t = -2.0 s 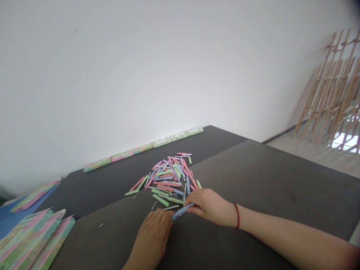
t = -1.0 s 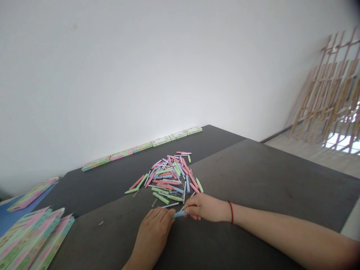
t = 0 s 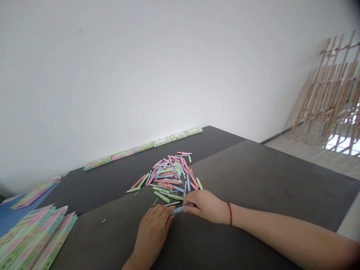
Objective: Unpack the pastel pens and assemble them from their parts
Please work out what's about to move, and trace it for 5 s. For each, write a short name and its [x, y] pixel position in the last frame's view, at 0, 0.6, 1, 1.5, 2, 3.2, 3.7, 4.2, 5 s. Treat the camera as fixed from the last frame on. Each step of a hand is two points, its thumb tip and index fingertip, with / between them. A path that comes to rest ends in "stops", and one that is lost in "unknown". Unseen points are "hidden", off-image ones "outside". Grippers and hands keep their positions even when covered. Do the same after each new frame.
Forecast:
blue pen: [178, 210] [179, 209] [179, 209] [180, 209] [179, 209] [175, 210] [146, 214] [135, 214] [168, 219]
left hand: [172, 215]/[176, 209] [172, 214]/[176, 207] [172, 214]/[175, 208] [172, 215]/[175, 206] [172, 215]/[176, 206] [172, 214]/[172, 200] [125, 196]/[132, 212] [116, 196]/[118, 212] [150, 200]/[159, 206]
right hand: [184, 211]/[186, 209] [185, 213]/[185, 206] [184, 213]/[185, 207] [184, 212]/[184, 206] [185, 211]/[185, 207] [184, 208]/[186, 210] [175, 215]/[170, 216] [179, 209]/[173, 210] [175, 232]/[175, 224]

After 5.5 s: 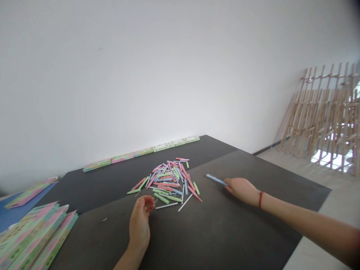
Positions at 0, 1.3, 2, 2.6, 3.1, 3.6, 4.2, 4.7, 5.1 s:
green pen barrel: [161, 198] [161, 198] [164, 197] [176, 206] [163, 201] [161, 205] [148, 205] [147, 216] [149, 214]
small green pen clicker: hidden hidden hidden [220, 223] [211, 226] hidden hidden hidden hidden
left hand: [145, 199]/[149, 199] [145, 201]/[149, 204] [157, 202]/[155, 194] [173, 214]/[176, 209] [167, 208]/[169, 204] [159, 209]/[161, 204] [149, 204]/[146, 206] [140, 220]/[140, 220] unknown
right hand: [226, 186]/[227, 187] [164, 203]/[164, 192] [173, 199]/[172, 196] [181, 201]/[180, 199] [214, 237]/[213, 229] [182, 214]/[182, 213] [170, 211]/[170, 209] [171, 207]/[170, 206] [168, 214]/[169, 208]

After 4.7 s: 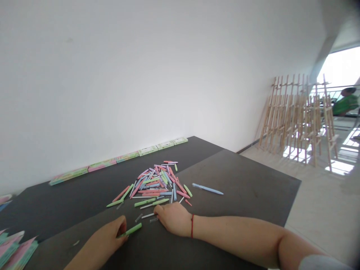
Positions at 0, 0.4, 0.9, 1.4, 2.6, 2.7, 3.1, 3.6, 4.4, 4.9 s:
green pen barrel: [131, 230] [134, 227] [137, 224] hidden hidden hidden hidden [118, 241] [118, 243] [139, 224]
right hand: [159, 217]/[158, 215] [155, 224]/[157, 218] [154, 229]/[158, 224] [151, 219]/[153, 221] [154, 211]/[150, 216] [156, 208]/[150, 208] [155, 201]/[154, 204] [160, 201]/[153, 201] [158, 195]/[155, 200] [150, 220]/[143, 224]

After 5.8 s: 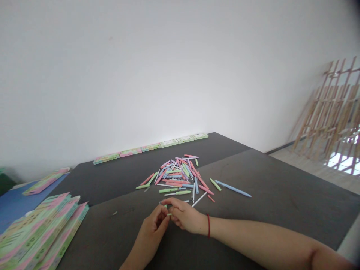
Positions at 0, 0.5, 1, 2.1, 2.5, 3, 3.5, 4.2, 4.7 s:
green pen barrel: [165, 208] [163, 209] hidden hidden hidden [164, 207] [158, 209] [156, 205] [161, 210]
small green pen clicker: [169, 214] [167, 212] [169, 206] [165, 211] [165, 211] [171, 200] [174, 201] [169, 222] hidden
left hand: [170, 217]/[170, 221] [164, 213]/[164, 213] [164, 226]/[168, 208] [166, 216]/[166, 214] [163, 215]/[163, 212] [156, 216]/[159, 200] [155, 215]/[155, 216] [161, 205]/[158, 210] unknown
right hand: [169, 212]/[161, 205] [169, 214]/[169, 216] [169, 203]/[164, 210] [165, 217]/[168, 213] [167, 215]/[167, 213] [171, 205]/[172, 205] [174, 198]/[173, 202] [164, 219]/[161, 218] [167, 221]/[165, 216]

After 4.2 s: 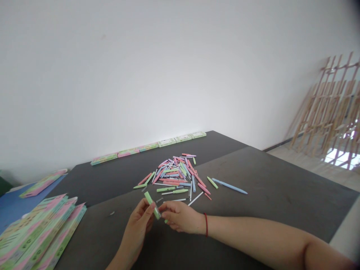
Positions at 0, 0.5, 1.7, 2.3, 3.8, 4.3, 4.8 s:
green pen barrel: [152, 205] [158, 210] [162, 214] [164, 211] [163, 221] stops
right hand: [161, 219]/[158, 217] [164, 220]/[163, 215] [170, 221]/[166, 211] [167, 214]/[161, 212] [163, 216]/[157, 218] [163, 217]/[157, 217] [163, 220]/[157, 220]

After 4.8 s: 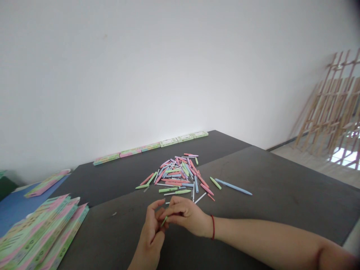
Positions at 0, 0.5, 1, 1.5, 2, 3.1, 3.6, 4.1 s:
green pen barrel: [164, 221] [163, 214] [164, 212] [161, 216] [165, 211] [159, 207] [165, 211] [171, 215]
small green pen clicker: hidden hidden hidden [162, 223] [173, 199] [176, 198] [178, 201] hidden
left hand: [165, 232]/[163, 204] [163, 229]/[157, 200] [163, 226]/[156, 199] [161, 216]/[161, 204] [161, 216]/[166, 210] [162, 210]/[158, 207] [168, 212]/[166, 210] [173, 220]/[175, 222]
right hand: [165, 221]/[159, 220] [167, 225]/[161, 225] [165, 228]/[161, 225] [166, 224]/[162, 226] [176, 201]/[174, 204] [178, 199]/[176, 201] [180, 202]/[176, 206] [177, 215]/[167, 211]

